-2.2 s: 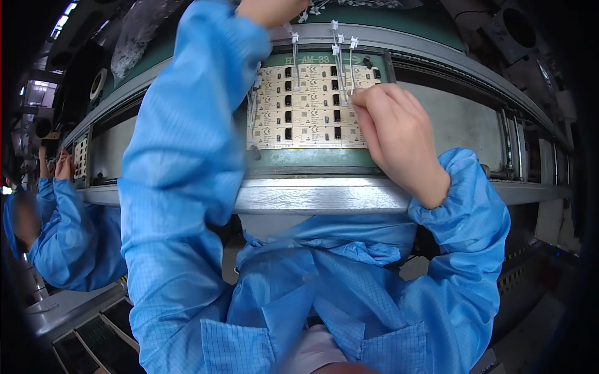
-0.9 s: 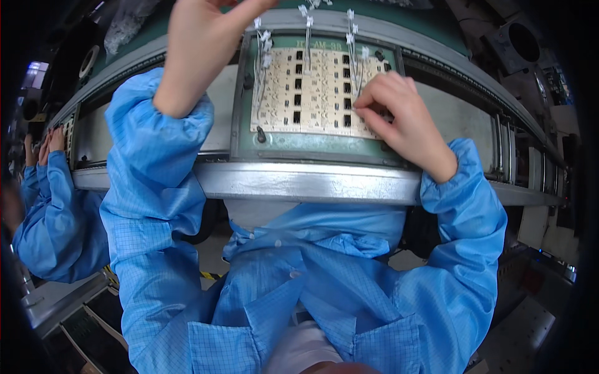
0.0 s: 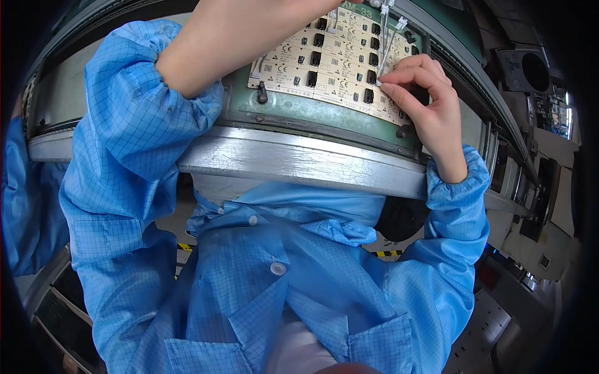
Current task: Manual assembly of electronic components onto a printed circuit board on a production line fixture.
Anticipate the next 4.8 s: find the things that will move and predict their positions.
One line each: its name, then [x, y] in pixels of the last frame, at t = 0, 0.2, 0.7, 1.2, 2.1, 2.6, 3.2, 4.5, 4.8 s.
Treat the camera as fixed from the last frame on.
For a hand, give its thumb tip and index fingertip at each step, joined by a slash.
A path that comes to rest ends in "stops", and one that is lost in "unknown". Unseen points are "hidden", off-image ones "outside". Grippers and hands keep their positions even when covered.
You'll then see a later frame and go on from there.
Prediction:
grey wire with white connectors: [389, 49] [390, 48] [388, 50] [396, 51] [387, 61] stops
left hand: outside outside outside outside [305, 61]/[306, 55] [298, 59]/[305, 53] outside [348, 10]/outside [354, 14]/[353, 5]
right hand: [390, 89]/[388, 83] [390, 88]/[387, 80] [397, 86]/[393, 77] [401, 94]/[398, 83] unknown

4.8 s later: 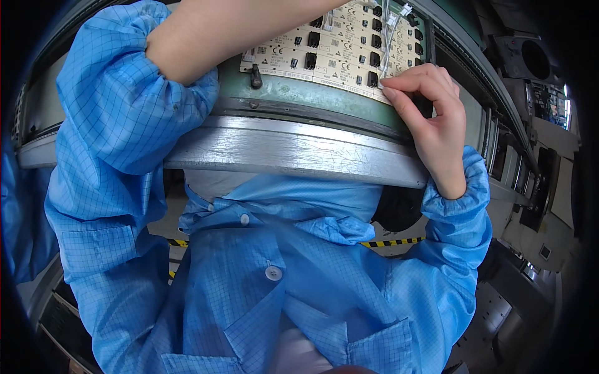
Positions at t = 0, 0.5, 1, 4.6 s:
left hand: outside outside [362, 5]/outside [315, 16]/[324, 11]
right hand: [392, 92]/[390, 87] [400, 110]/[389, 91] [384, 96]/[383, 83] unknown

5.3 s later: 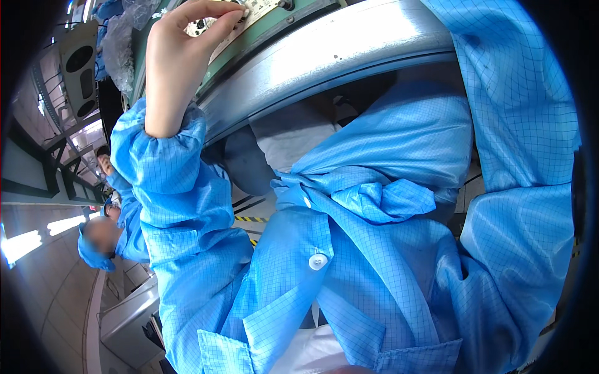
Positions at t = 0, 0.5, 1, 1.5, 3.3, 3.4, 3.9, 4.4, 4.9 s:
grey wire with white connectors: [243, 7] outside outside outside hidden hidden hidden hidden hidden
grey wire with white connectors: hidden hidden hidden [179, 33] hidden hidden [191, 30] stops
left hand: [227, 20]/[231, 10] [253, 11]/[248, 4] [227, 24]/outside [170, 50]/[170, 35] outside outside outside outside outside

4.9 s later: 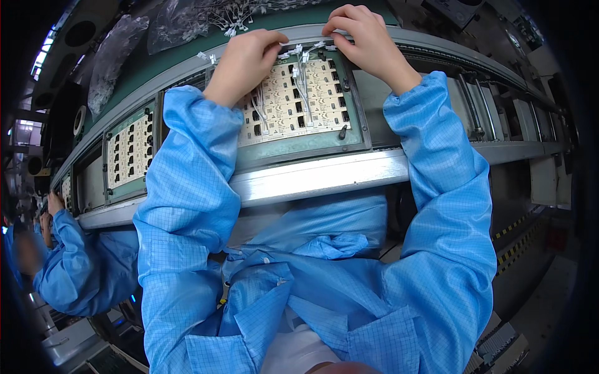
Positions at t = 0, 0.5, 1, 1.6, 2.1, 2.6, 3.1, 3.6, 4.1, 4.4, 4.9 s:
left hand: [280, 46]/[285, 41] [225, 57]/[208, 57] [231, 62]/[236, 56] [244, 62]/[248, 56] [241, 65]/[248, 56] [240, 63]/[248, 54] [243, 61]/[245, 51] [242, 66]/[240, 57] [244, 60]/[245, 58] [246, 58]/[249, 52] [185, 42]/[194, 28]
right hand: [336, 36]/[331, 34] [337, 37]/[333, 35] [340, 36]/[336, 34] [278, 41]/[271, 40] [275, 62]/[262, 54] [277, 51]/[273, 48] [254, 51]/[254, 48] [246, 67]/[251, 53] [262, 21]/[268, 11] outside [222, 85]/[220, 48]

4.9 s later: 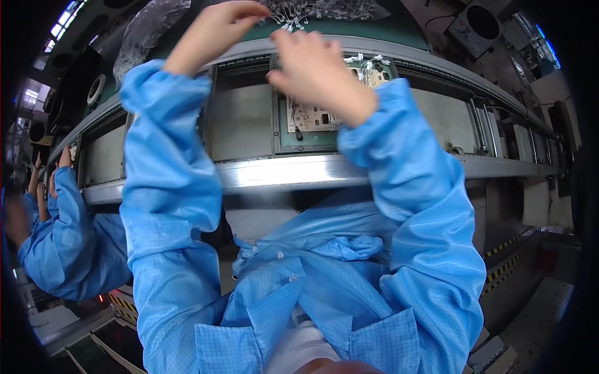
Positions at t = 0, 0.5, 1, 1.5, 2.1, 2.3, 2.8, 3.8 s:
green fixture carrying a cream circuit board panel: [335, 105] [369, 88] [502, 127] [538, 139] [542, 144] [540, 145] [524, 135] [509, 143]
left hand: [251, 22]/[260, 13] [114, 136]/[110, 128] [117, 142]/[110, 139] [119, 147]/[110, 143] [171, 131]/[159, 125] [178, 138]/[166, 132] [161, 141]/[150, 133] [155, 157]/[147, 148]
right hand: [274, 73]/[277, 38] [275, 93]/[261, 53] [484, 125]/[506, 105] [538, 146]/[543, 133] [536, 157]/[538, 155] [534, 161]/[541, 154] [526, 157]/[526, 140] [519, 122]/[517, 116]

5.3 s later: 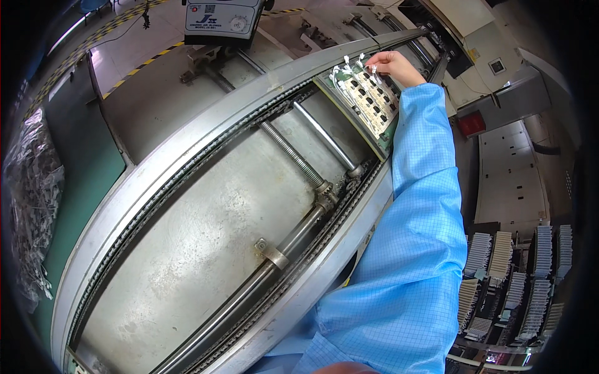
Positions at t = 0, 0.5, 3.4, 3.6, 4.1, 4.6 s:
right hand: [369, 68]/[363, 65] [362, 63]/[365, 67] [360, 71]/[361, 68] [361, 71]/[364, 69] [359, 70]/[366, 69] [355, 63]/[362, 59]

